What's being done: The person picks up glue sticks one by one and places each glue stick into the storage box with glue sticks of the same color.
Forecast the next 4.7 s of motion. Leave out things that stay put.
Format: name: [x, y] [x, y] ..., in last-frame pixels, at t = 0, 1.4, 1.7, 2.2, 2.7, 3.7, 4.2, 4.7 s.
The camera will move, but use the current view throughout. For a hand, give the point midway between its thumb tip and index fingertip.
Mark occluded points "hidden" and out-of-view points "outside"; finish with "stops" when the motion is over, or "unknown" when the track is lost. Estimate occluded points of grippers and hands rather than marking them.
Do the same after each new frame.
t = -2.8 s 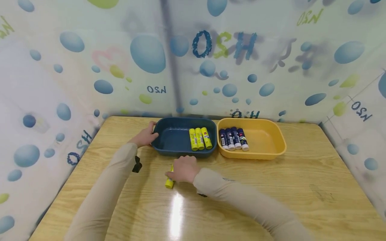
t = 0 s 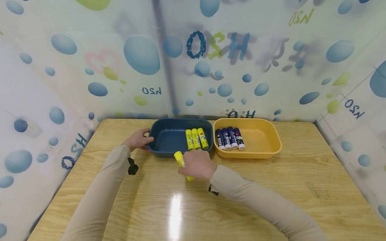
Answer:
yellow glue stick: [183, 165] [180, 139] [182, 138] [182, 138] [184, 143] stops
right hand: [181, 170] [176, 141] [178, 139] [179, 140] [179, 142] [191, 133] [206, 134] [223, 144]

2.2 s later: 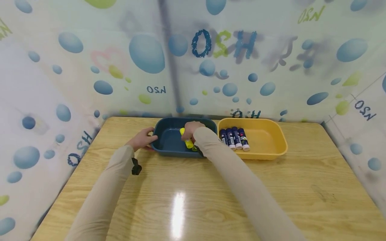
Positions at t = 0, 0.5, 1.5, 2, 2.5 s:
right hand: [183, 139] [183, 141] [195, 132] [210, 134] [227, 144]

